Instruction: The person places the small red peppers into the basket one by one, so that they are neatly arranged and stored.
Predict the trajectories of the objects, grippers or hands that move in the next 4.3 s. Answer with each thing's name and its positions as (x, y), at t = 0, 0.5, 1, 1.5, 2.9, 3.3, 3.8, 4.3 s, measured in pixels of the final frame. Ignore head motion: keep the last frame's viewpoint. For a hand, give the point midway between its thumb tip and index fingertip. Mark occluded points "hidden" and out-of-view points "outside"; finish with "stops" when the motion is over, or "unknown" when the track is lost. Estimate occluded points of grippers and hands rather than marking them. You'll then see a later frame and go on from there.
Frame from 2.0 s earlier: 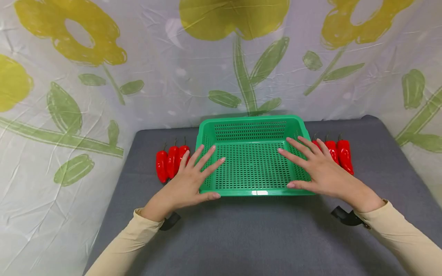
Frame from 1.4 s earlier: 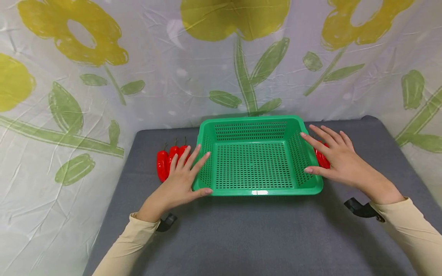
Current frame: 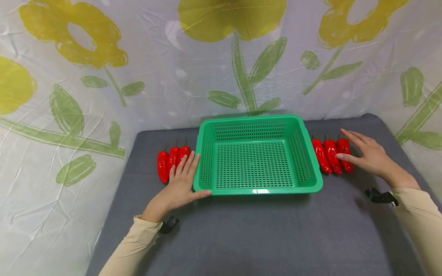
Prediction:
small red pepper: (345, 154) (345, 154) (345, 154) (345, 154) (346, 154) (348, 154) (351, 149) (345, 141)
right hand: (335, 142) (336, 145) (337, 146) (338, 146) (339, 145) (340, 144) (342, 140) (335, 129)

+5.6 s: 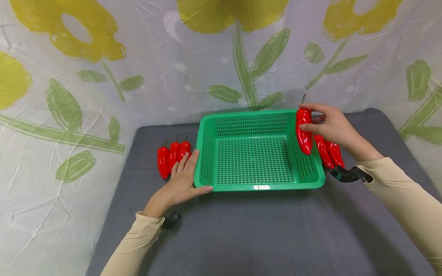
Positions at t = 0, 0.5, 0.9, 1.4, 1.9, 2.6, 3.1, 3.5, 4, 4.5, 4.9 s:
small red pepper: (304, 130) (288, 134) (274, 136) (257, 139) (242, 143) (233, 149) (229, 151) (228, 153) (226, 155) (222, 157) (221, 159)
right hand: (294, 117) (279, 120) (265, 122) (248, 126) (233, 132) (223, 138) (220, 140) (219, 141) (216, 144) (214, 146) (212, 149)

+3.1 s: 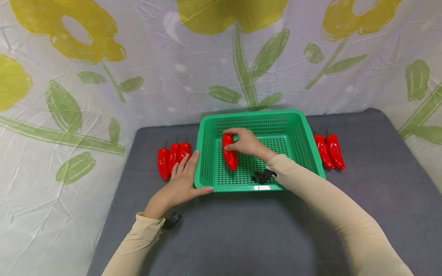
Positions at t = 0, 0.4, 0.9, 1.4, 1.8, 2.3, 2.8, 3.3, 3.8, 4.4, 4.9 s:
small red pepper: (229, 152) (228, 153) (226, 155) (222, 158) stops
right hand: (220, 140) (219, 142) (216, 144) (214, 147) (212, 149) (211, 150) (210, 150) (210, 149) (212, 146) (234, 125) (288, 108)

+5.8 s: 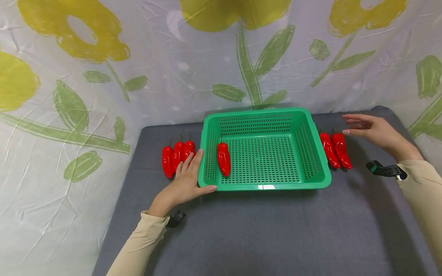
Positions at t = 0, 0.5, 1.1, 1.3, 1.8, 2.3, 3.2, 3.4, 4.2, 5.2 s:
small red pepper: (340, 150) (340, 150) (340, 150) (340, 150) (340, 150) (342, 150) (345, 150) (346, 150) (344, 142) (335, 134)
right hand: (336, 124) (334, 134) (332, 139) (332, 139) (331, 140) (332, 139) (336, 138) (336, 137) (334, 130) (325, 121)

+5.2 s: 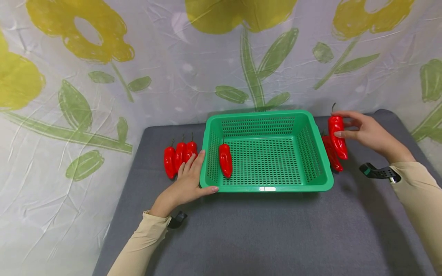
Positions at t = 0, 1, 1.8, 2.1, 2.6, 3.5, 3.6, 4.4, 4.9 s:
small red pepper: (338, 137) (319, 134) (297, 132) (289, 134) (275, 137) (255, 147) (254, 148) (246, 155) (242, 157)
right hand: (327, 124) (310, 119) (288, 120) (280, 121) (266, 125) (247, 135) (246, 136) (237, 144) (233, 147)

